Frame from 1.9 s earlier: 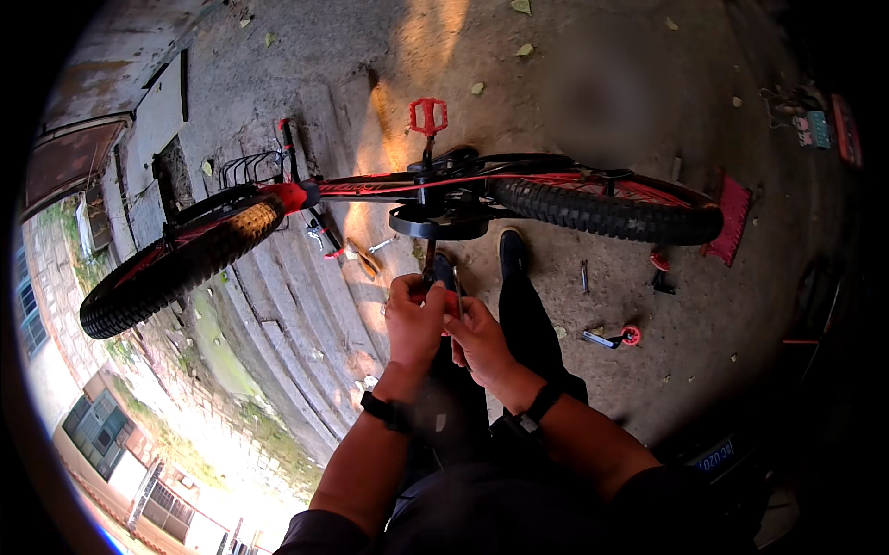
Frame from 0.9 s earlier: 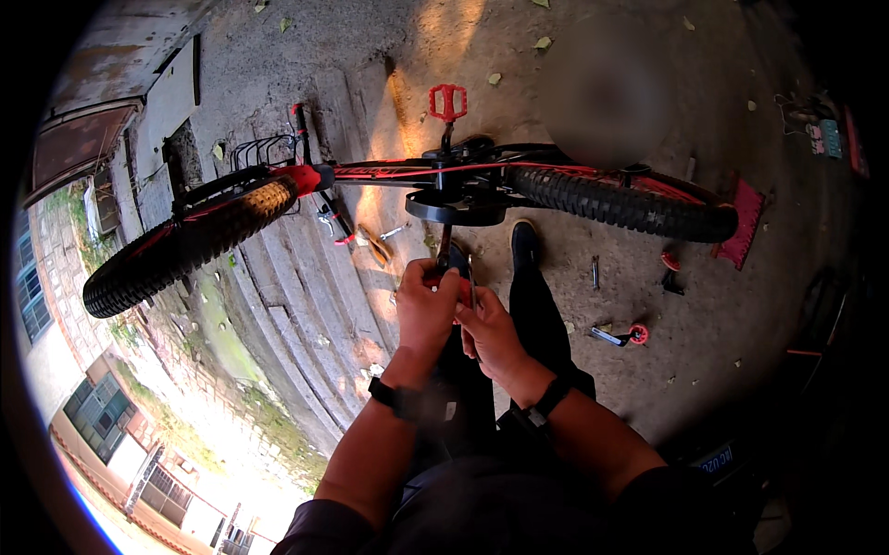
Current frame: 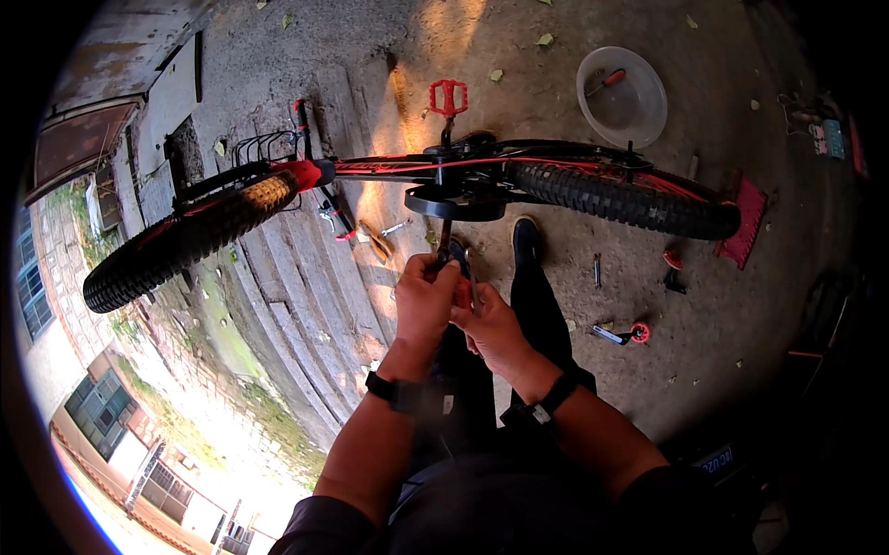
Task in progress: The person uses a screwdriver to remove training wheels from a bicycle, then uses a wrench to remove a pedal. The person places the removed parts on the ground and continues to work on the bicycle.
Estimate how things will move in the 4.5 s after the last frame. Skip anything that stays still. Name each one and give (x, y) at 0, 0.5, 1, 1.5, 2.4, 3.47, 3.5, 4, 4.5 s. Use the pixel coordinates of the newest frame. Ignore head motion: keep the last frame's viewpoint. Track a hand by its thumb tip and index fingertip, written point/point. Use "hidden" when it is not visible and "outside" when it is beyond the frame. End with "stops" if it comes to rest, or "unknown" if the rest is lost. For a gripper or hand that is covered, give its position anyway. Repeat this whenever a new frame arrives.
red bicycle pedal: (463, 293) (455, 313) (479, 346) (507, 371) (566, 317) (671, 316) (672, 311) (652, 286) (619, 276)
silver open-end wrench: (472, 282) (471, 294) (493, 331) (548, 342) (735, 299) (746, 116) (741, 113) (687, 81) (627, 81)
left hand: (452, 262)/(445, 264) (441, 281)/(449, 279) (470, 323)/(469, 334) (499, 366)/(501, 350) (565, 313)/(549, 302) (677, 319)/(658, 316) (677, 315)/(659, 313) (657, 287)/(642, 288) (623, 277)/(608, 279)
right hand: (450, 308)/(459, 300) (448, 324)/(461, 318) (481, 371)/(491, 349) (547, 371)/(544, 360) (735, 285)/(726, 293) (754, 116)/(754, 131) (752, 116)/(752, 129) (693, 85)/(696, 89) (635, 79)/(633, 83)

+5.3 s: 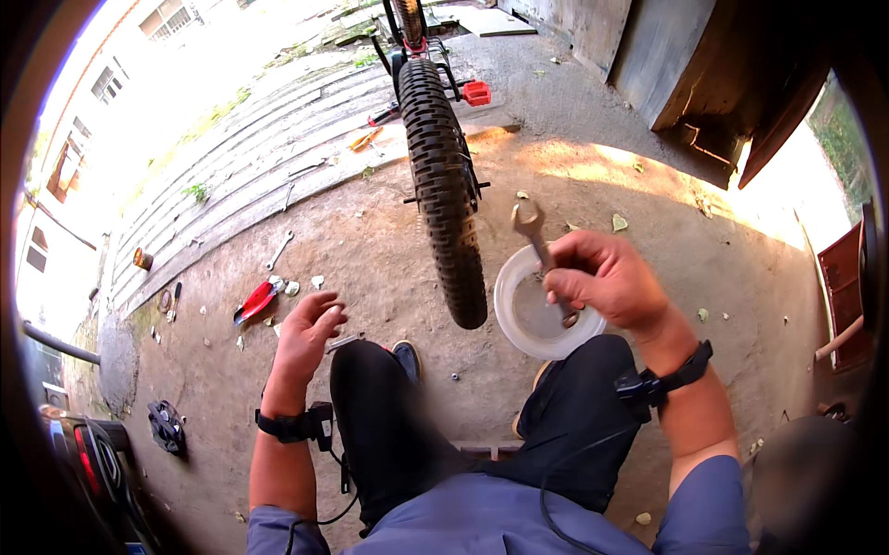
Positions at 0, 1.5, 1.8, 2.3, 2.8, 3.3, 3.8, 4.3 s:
silver open-end wrench: (545, 261) (370, 207) (376, 211) (379, 211) (386, 212) (396, 213) (397, 204) (395, 198)
left hand: (337, 313)/(338, 298) (400, 211)/(405, 209) (407, 213)/(410, 211) (411, 211)/(415, 209) (419, 212)/(422, 208) (423, 212)/(432, 202) (428, 204)/(435, 194) (425, 191)/(435, 185)
right hand: (552, 278)/(543, 266) (469, 269)/(471, 222) (461, 262)/(468, 216) (456, 236)/(467, 206) (451, 219)/(469, 201) (451, 225)/(470, 198) (443, 230)/(465, 204) (440, 230)/(461, 206)

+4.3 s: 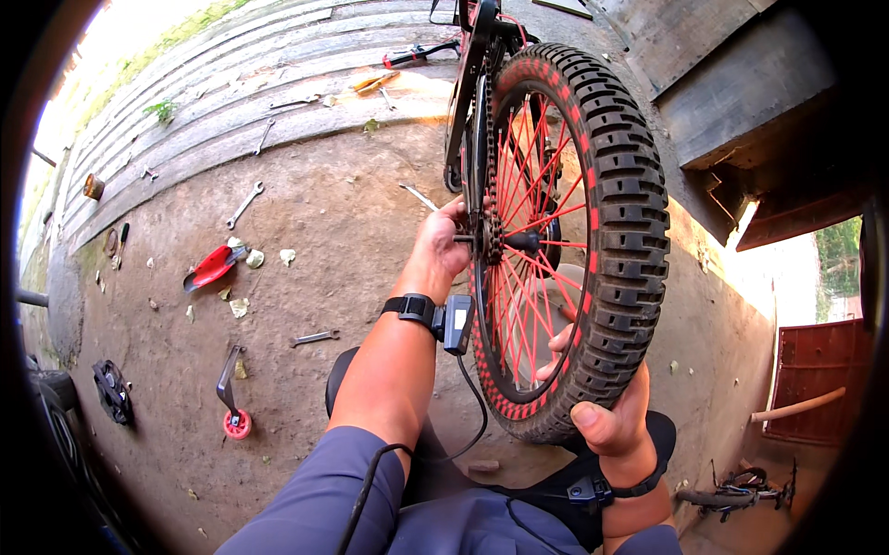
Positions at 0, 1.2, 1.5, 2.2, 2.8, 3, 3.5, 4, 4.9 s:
silver open-end wrench: (424, 200) (430, 227) (424, 227) (423, 234) (422, 240) (425, 241) (424, 251) stops
red-spoked rear bicycle wheel: (545, 241) (557, 253) (551, 258) (546, 268) (541, 265) (539, 264) (537, 262) (536, 256) (542, 252)
left hand: (465, 200)/(482, 198) (474, 242)/(483, 239) (469, 243)/(478, 236) (475, 244)/(486, 237) (475, 250)/(485, 243) (475, 250)/(483, 244) (475, 255)/(480, 252) stops
right hand: (575, 410)/(577, 332) (594, 385)/(581, 297) (597, 378)/(579, 294) (603, 370)/(577, 296) (599, 370)/(585, 297) (597, 372)/(586, 307) (596, 374)/(583, 309) (576, 404)/(568, 333) (552, 421)/(565, 350)

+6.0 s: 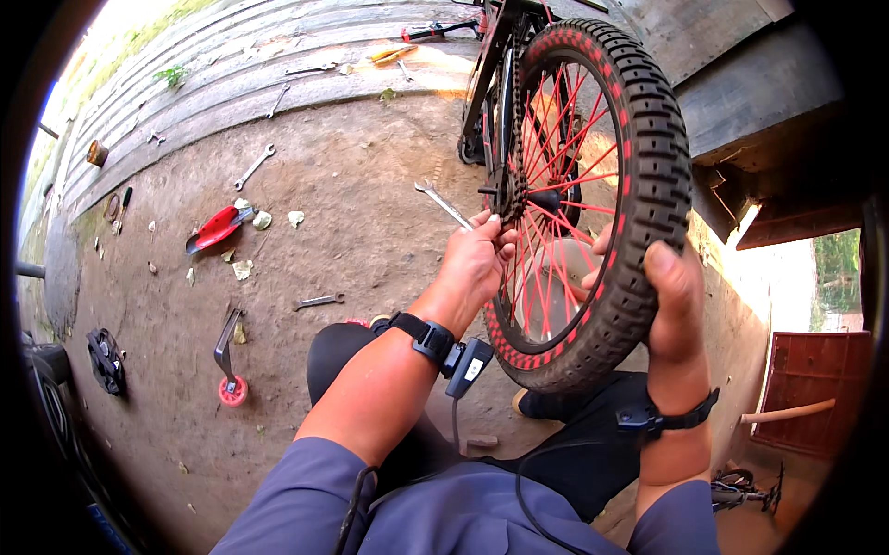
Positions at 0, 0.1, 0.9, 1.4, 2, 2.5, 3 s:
silver open-end wrench: (446, 207) (449, 205) (446, 206) (453, 207) (432, 207) (424, 206) (418, 203)
left hand: (497, 217)/(498, 212) (497, 217)/(498, 211) (495, 212)/(504, 207) (497, 215)/(506, 210) (476, 212)/(482, 212) (471, 212)/(476, 210) (467, 207)/(471, 206)
right hand: (665, 237)/(625, 221) (652, 264)/(619, 239) (520, 395)/(530, 347) (515, 396)/(525, 345) (525, 402)/(540, 348) (578, 377)/(597, 309) (570, 396)/(592, 316)

